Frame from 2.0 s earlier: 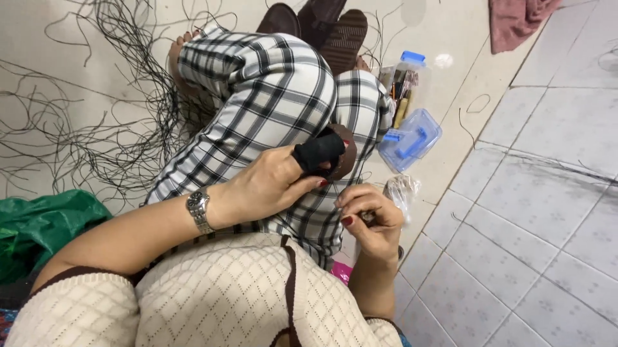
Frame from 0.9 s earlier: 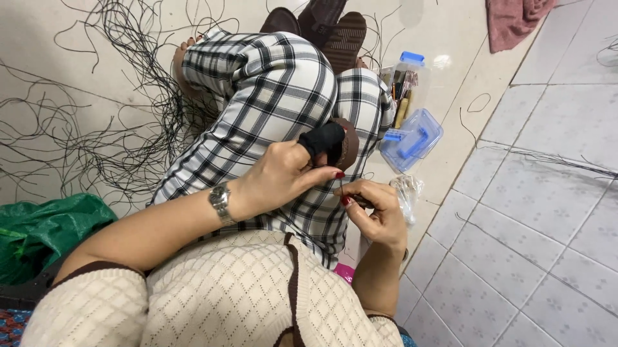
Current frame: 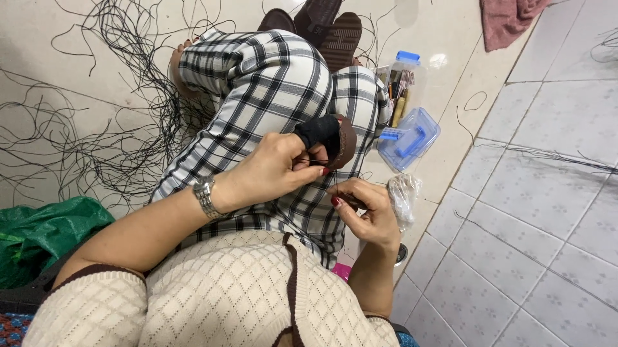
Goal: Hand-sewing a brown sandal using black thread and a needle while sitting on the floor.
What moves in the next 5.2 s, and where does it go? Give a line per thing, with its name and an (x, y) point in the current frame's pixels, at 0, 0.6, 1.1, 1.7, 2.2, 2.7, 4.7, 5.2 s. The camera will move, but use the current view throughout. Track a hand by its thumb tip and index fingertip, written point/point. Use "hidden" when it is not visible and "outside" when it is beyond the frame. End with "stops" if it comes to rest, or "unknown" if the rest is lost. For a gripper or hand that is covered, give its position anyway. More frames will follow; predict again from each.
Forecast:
brown sandal: (338, 144) (339, 142) (339, 142) (336, 142) (336, 142) (335, 119) (339, 135) (339, 135)
wooden-handled sewing awl: (350, 200) (350, 200) (351, 200) (359, 213) (520, 252) (357, 160) (379, 212) (364, 185)
black sewing thread: (324, 168) (325, 167) (326, 167) (314, 185) (400, 210) (314, 132) (318, 149) (315, 152)
left hand: (320, 171)/(319, 166) (322, 169)/(321, 165) (320, 168)/(321, 162) (298, 182)/(293, 185) (86, 51)/(57, 69) (292, 183)/(293, 179) (74, 53)/(65, 51) (173, 58)/(119, 60)
right hand: (337, 199)/(329, 196) (335, 199)/(331, 195) (336, 199)/(332, 195) (339, 210)/(330, 197) (521, 236)/(574, 258) (340, 133)/(359, 107) (375, 205)/(373, 177) (357, 186)/(346, 163)

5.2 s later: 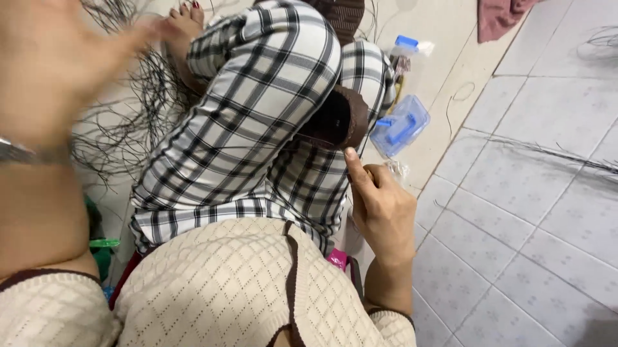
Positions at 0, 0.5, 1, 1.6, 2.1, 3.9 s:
brown sandal: (338, 120) (352, 128) (349, 129) (330, 124) stops
wooden-handled sewing awl: (365, 173) (361, 181) (350, 176) (340, 183) (338, 179) (485, 245)
black sewing thread: (314, 138) hidden hidden hidden (324, 157) (385, 179)
left hand: (157, 28)/(94, 28) (321, 141)/(339, 116) (321, 143)/(330, 127) (298, 162)/(275, 165) (305, 163)/(313, 150) unknown
right hand: (357, 174)/(347, 150) (354, 190)/(351, 153) (352, 194)/(349, 161) (338, 191)/(339, 169) (339, 177)/(338, 164) (527, 251)/(518, 246)

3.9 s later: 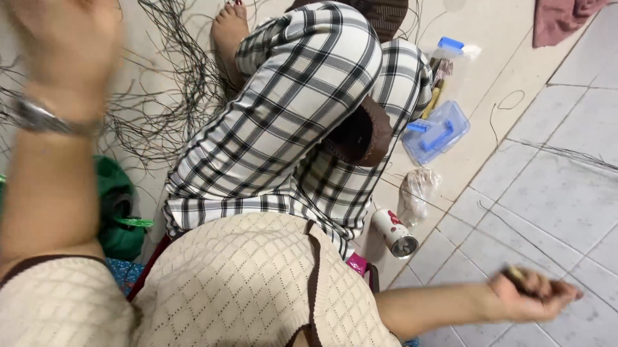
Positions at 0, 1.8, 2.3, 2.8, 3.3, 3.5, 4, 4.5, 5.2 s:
brown sandal: (361, 133) (361, 133) (388, 144) (383, 155) (382, 151) (382, 150) (376, 150) stops
wooden-handled sewing awl: (519, 280) (390, 189) (399, 197) (386, 204) (381, 199) (380, 202) (376, 201) (370, 195) (393, 236)
black sewing thread: (415, 195) hidden hidden hidden hidden hidden (365, 190) (360, 176) (373, 202)
right hand: (567, 295)/(556, 288) (390, 194)/(383, 168) (392, 210)/(389, 167) (390, 212)/(384, 181) (379, 202)/(379, 178) (380, 211)/(383, 190) (375, 202)/(378, 185) (372, 198)/(370, 180) (369, 224)/(375, 218)

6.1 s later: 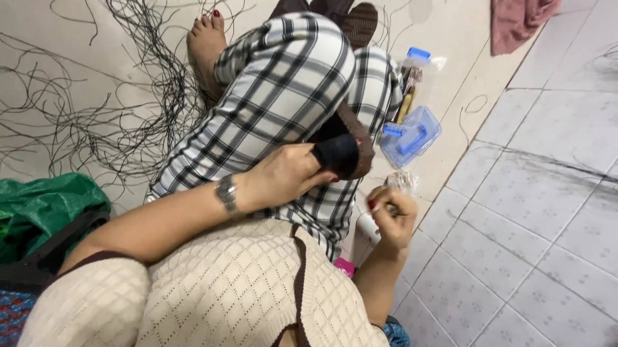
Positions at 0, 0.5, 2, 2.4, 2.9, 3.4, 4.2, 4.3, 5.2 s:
wooden-handled sewing awl: (389, 207) (476, 246) (410, 203) (351, 195) (316, 241) (369, 189) (370, 183) (364, 181) (354, 189)
black sewing thread: (355, 191) (401, 195) (381, 181) (331, 168) (304, 205) hidden hidden hidden (340, 172)
left hand: (329, 174)/(321, 167) (164, 34)/(149, 17) (192, 71)/(188, 64) (325, 160)/(298, 160) (299, 169)/(289, 168) (153, 41)/(97, 9) (338, 148)/(344, 133) (335, 144)/(343, 131) (322, 177)/(328, 167)
right hand: (372, 206)/(373, 213) (521, 257)/(515, 238) (403, 205)/(414, 170) (334, 176)/(331, 183) (303, 250)/(298, 236) (359, 190)/(351, 167) (366, 192)/(354, 163) (364, 189)/(352, 160) (356, 190)/(353, 176)

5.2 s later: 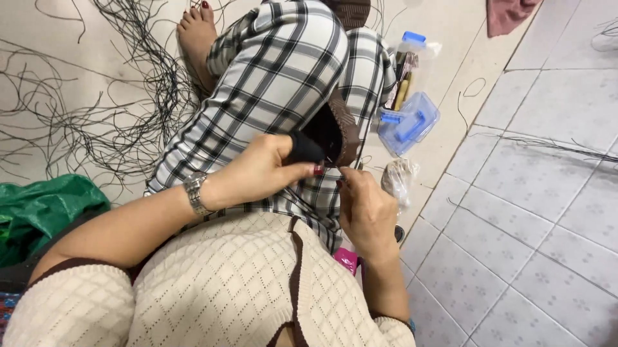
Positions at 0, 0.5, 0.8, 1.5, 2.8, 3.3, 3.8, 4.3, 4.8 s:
brown sandal: (334, 130) (329, 128) (327, 131) (322, 127) stops
wooden-handled sewing awl: (344, 181) (364, 210) (359, 209) (320, 197) (310, 191) (321, 195) (462, 208) (347, 184) (355, 241)
black sewing thread: (328, 165) (336, 178) (335, 180) (302, 177) (306, 171) (296, 155) (377, 174) (321, 159) (303, 207)
left hand: (311, 171)/(316, 161) (311, 161)/(323, 145) (315, 166)/(319, 147) (286, 180)/(289, 176) (260, 219)/(269, 211) (246, 193)/(244, 191) (209, 118)/(230, 95) (313, 147)/(286, 154) (202, 106)/(199, 60)
right hand: (346, 182)/(342, 168) (340, 207)/(343, 199) (333, 201)/(336, 197) (313, 182)/(311, 179) (300, 171)/(293, 157) (313, 171)/(309, 171) (459, 209)/(484, 186) (329, 165)/(328, 172) (337, 247)/(333, 226)

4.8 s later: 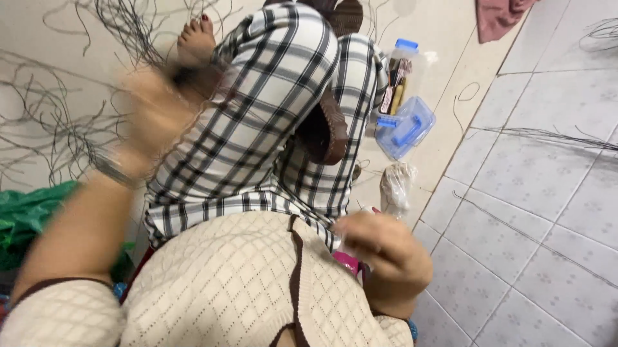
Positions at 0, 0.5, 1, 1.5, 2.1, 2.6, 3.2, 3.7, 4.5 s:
brown sandal: (324, 129) (324, 129) (336, 135) (335, 139) (325, 135) (325, 135) (324, 135) (323, 139) (318, 139)
wooden-handled sewing awl: (359, 241) (361, 179) (357, 179) (352, 179) (343, 179) (336, 186) (366, 219) (360, 208) (502, 259)
black sewing thread: (307, 206) hidden hidden hidden hidden (318, 172) (336, 191) (333, 189) (419, 207)
left hand: (208, 104)/(206, 57) (159, 16)/outside (329, 145)/(318, 139) (323, 147)/(317, 144) (311, 165)/(291, 161) (302, 176)/(307, 171) (311, 173)/(316, 165) (312, 175)/(316, 162) unknown
right hand: (341, 247)/(337, 226) (352, 183)/(340, 155) (358, 195)/(344, 153) (358, 196)/(342, 166) (349, 182)/(346, 166) (340, 188)/(336, 181) (342, 209)/(341, 204) (337, 205)/(338, 207) (544, 259)/(562, 261)

